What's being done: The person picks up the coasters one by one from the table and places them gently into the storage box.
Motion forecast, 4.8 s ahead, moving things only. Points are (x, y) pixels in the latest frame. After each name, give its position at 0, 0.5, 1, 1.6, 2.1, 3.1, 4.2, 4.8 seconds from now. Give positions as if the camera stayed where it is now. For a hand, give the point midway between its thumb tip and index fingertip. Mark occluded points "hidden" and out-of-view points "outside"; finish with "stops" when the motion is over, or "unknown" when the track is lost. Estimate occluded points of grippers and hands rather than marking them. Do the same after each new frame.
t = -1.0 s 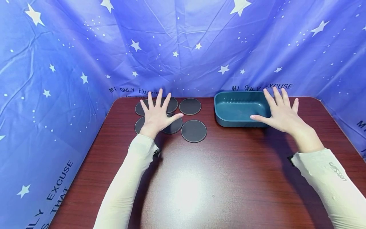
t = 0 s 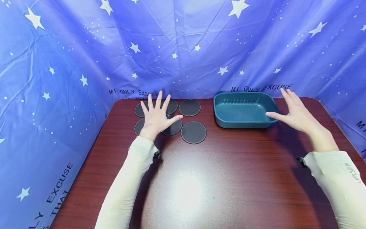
right hand: (278, 100) (281, 103) (279, 108) (278, 111) stops

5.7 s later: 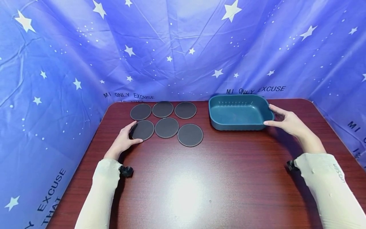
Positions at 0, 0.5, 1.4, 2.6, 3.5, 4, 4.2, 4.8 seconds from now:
round black coaster: (142, 130) (142, 129) (143, 127) (145, 125) (154, 121) (159, 121) (161, 120) (166, 118)
left hand: (140, 131) (140, 130) (134, 128) (136, 125) (145, 122) (149, 120) (151, 119) (157, 117)

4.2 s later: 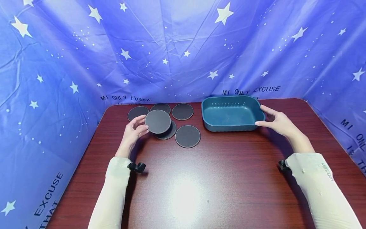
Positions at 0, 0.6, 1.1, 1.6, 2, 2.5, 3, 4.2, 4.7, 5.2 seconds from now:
round black coaster: (158, 122) (163, 119) (170, 117) (180, 112) (190, 107) (204, 106) (218, 106) (235, 114) (235, 117) (234, 118)
left hand: (148, 121) (154, 119) (160, 116) (170, 110) (181, 105) (196, 103) (211, 102) (230, 109) (230, 111) (231, 109)

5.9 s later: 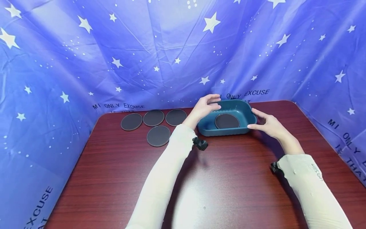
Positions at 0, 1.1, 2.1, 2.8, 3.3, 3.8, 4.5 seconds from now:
left hand: (224, 101) (183, 108) (152, 123) (150, 131) (155, 135) (158, 136) (153, 132)

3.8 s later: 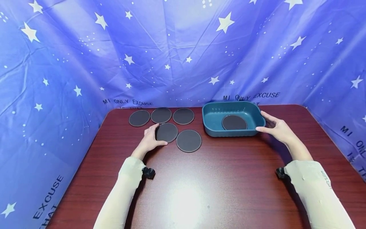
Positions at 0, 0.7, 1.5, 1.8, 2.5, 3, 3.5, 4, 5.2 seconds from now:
round black coaster: (166, 133) (164, 131) (167, 129) (171, 126) (184, 119) (197, 115) (212, 114) (223, 115) (234, 121)
left hand: (165, 134) (160, 129) (158, 126) (163, 122) (175, 115) (189, 111) (205, 109) (217, 110) (228, 115)

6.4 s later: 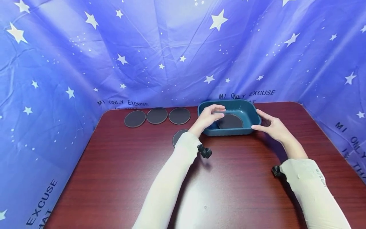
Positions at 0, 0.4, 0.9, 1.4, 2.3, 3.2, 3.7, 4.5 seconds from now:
left hand: (228, 111) (223, 110) (206, 114) (192, 120) (182, 131) (187, 140) (185, 137) (176, 135)

